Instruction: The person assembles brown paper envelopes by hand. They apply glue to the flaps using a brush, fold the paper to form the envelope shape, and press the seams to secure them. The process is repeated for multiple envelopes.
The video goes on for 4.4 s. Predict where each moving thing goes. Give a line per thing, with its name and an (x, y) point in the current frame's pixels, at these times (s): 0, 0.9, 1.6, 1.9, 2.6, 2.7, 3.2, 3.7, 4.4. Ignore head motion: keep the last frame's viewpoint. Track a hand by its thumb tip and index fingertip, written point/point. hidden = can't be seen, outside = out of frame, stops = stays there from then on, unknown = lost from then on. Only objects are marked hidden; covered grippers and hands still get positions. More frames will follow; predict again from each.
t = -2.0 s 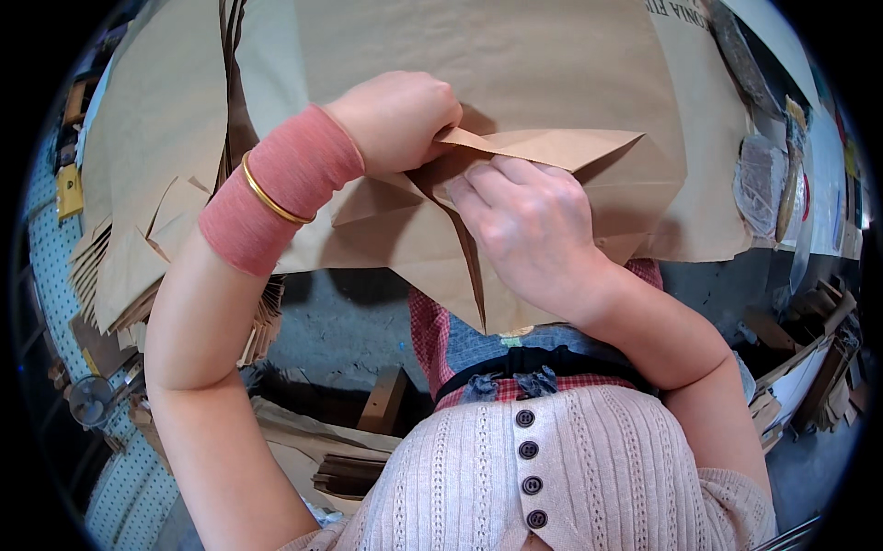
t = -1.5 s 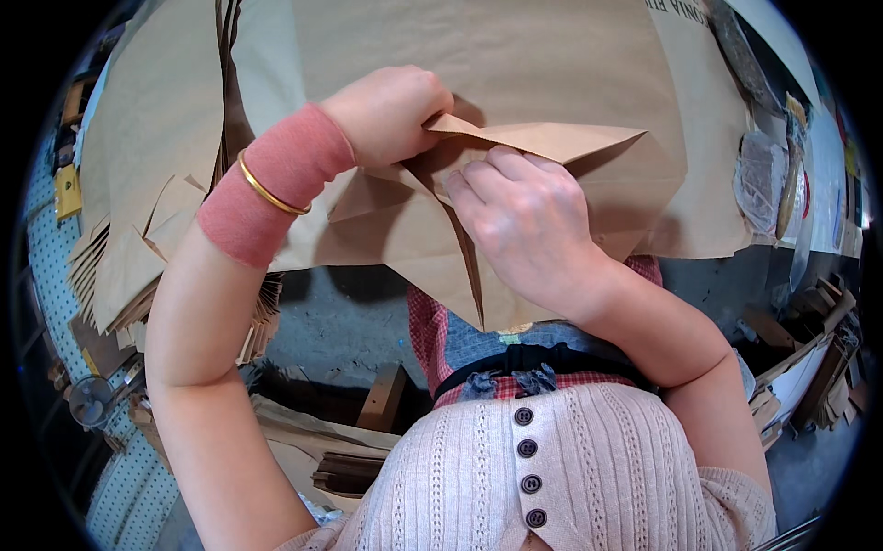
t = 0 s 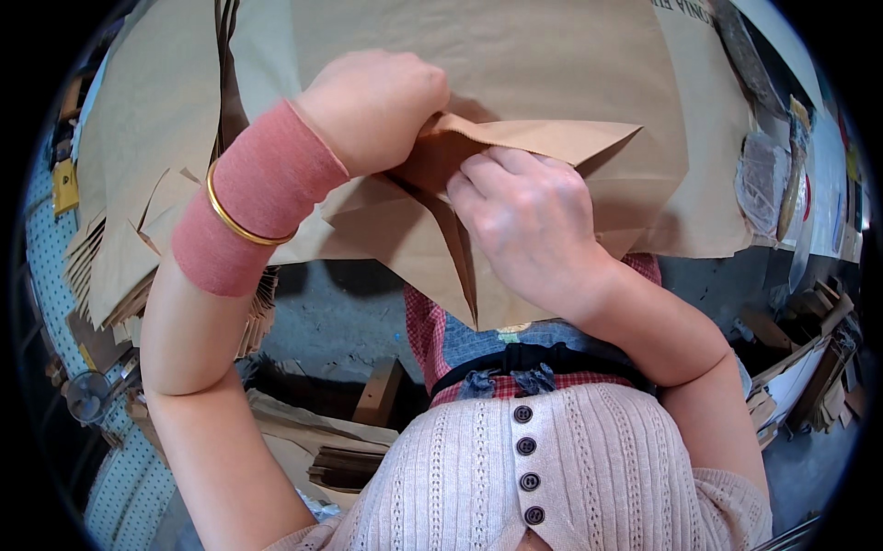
brown paper envelope bag: (486, 134) (490, 127) (502, 98) (487, 72) (484, 69) (479, 67) (506, 20) (480, 17) (500, 69)
wooden-handled glue brush: (796, 165) (796, 165) (796, 165) (796, 165) (796, 165) (796, 165) (796, 163) (799, 97) (830, 124)
left hand: (399, 121)/(399, 116) (486, 105)/(486, 93) (453, 184)/(459, 164) (495, 223)/(487, 216) (402, 192)/(403, 157) (377, 193)/(381, 154) (400, 246)/(409, 220) (408, 293)/(373, 208) (413, 278)/(402, 199)
right hand: (478, 209)/(470, 188) (469, 218)/(468, 205) (557, 253)/(564, 185) (563, 191)/(528, 155) (622, 192)/(584, 132) (632, 181)/(595, 125) (779, 214)/(779, 190) (808, 94)/(808, 97) unknown

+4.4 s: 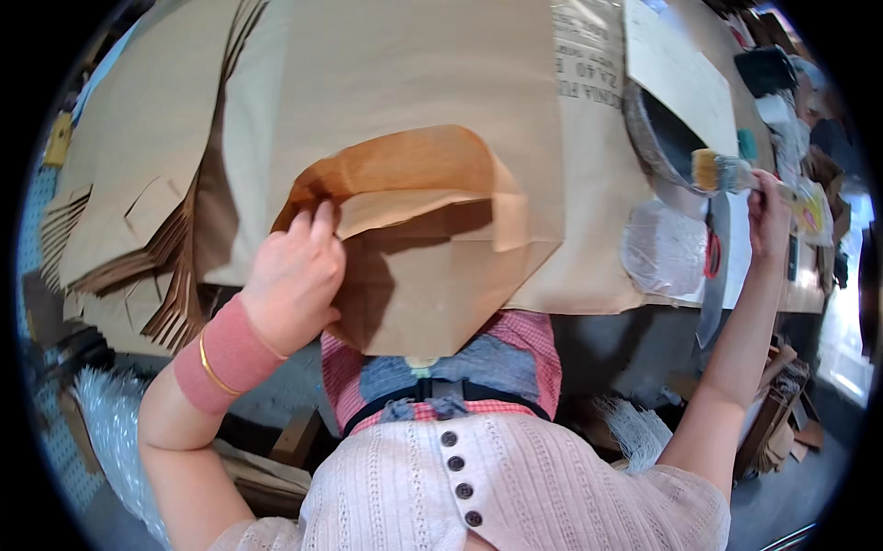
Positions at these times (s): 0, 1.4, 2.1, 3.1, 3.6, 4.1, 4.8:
brown paper envelope bag: (418, 154) (404, 194) (401, 182) (414, 191) (412, 191) (414, 200) (417, 192)
wooden-handled glue brush: (741, 176) (506, 260) (428, 255) (519, 267) (521, 228) (469, 251) (581, 151)
left hand: (329, 315)/(329, 249) (320, 303)/(316, 270) (356, 296)/(355, 176) (350, 298)/(348, 250) (355, 282)/(352, 252) (357, 216)/(345, 212) (365, 201)/(367, 207)
right hand: (764, 175)/(752, 169) (489, 308)/(493, 295) (417, 253)/(415, 234) (530, 276)/(517, 256) (518, 229)/(509, 215) (439, 246)/(438, 250) (595, 180)/(562, 156)

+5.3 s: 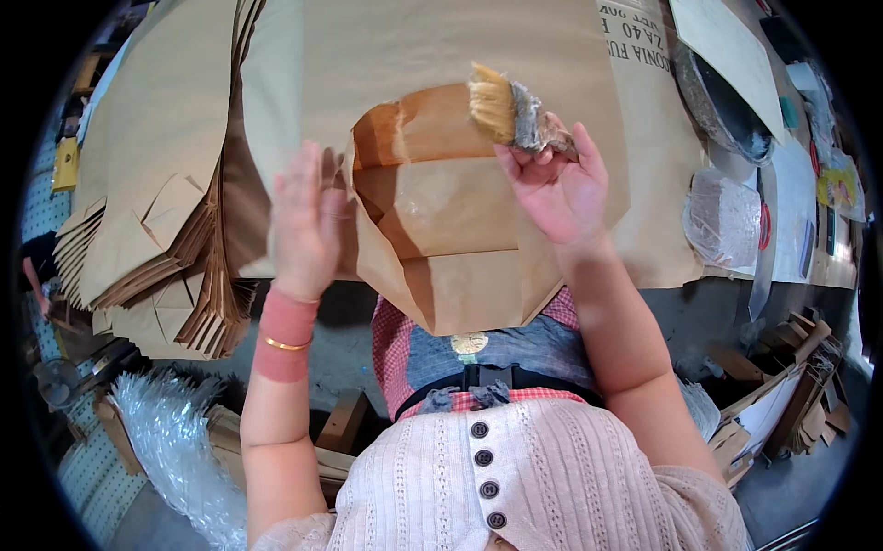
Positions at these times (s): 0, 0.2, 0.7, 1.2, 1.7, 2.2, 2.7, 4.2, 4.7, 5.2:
brown paper envelope bag: (458, 149) (455, 150) (451, 137) (450, 131) (454, 136) (450, 137) (470, 137) (466, 160) (468, 158) (472, 150)
wooden-handled glue brush: (527, 120) (517, 118) (523, 137) (528, 136) (515, 138) (520, 138) (514, 197) (534, 294) (500, 331) (528, 329)
left hand: (338, 193)/(314, 146) (395, 187)/(376, 133) (410, 217)/(397, 152) (411, 116)/(389, 112) (362, 105)/(358, 83) (421, 253)/(395, 181) (427, 193)/(423, 131) (413, 149)/(423, 118) (414, 150)/(423, 120) (411, 158)/(417, 130)
right hand: (577, 122)/(542, 110) (578, 121)/(541, 109) (573, 128)/(540, 117) (576, 127)/(542, 115) (571, 128)/(537, 116) (573, 126)/(539, 116) (575, 169)/(527, 161) (531, 284)/(534, 292) (513, 347)/(493, 331) (531, 339)/(523, 320)

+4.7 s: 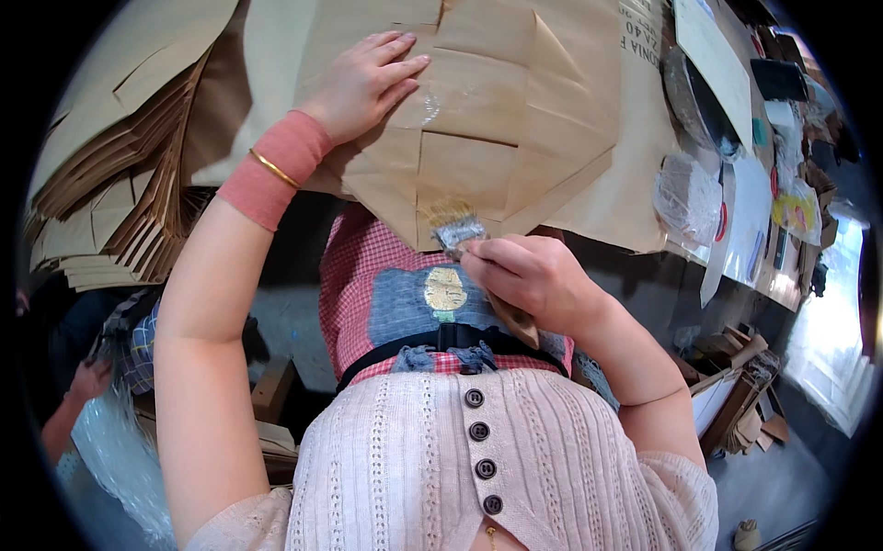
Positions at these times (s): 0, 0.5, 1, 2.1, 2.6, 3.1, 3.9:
brown paper envelope bag: (462, 99) (469, 91) (474, 56) (457, 44) (489, 44) (469, 51) (470, 81)
wooden-handled glue brush: (479, 266) (516, 260) (569, 22) outside (723, 161) (711, 184) (711, 184)
left hand: (411, 80)/(427, 55) (407, 87)/(420, 61) (399, 97)/(418, 67) (409, 106)/(390, 81) (390, 94)/(382, 73) (363, 53)/(375, 37) (358, 180)/(394, 144)
right hand: (491, 285)/(475, 261) (519, 269)/(514, 246) (555, 15)/(557, 18) outside (707, 175)/(715, 145) (561, 92)/(559, 87) (565, 213)/(556, 175)

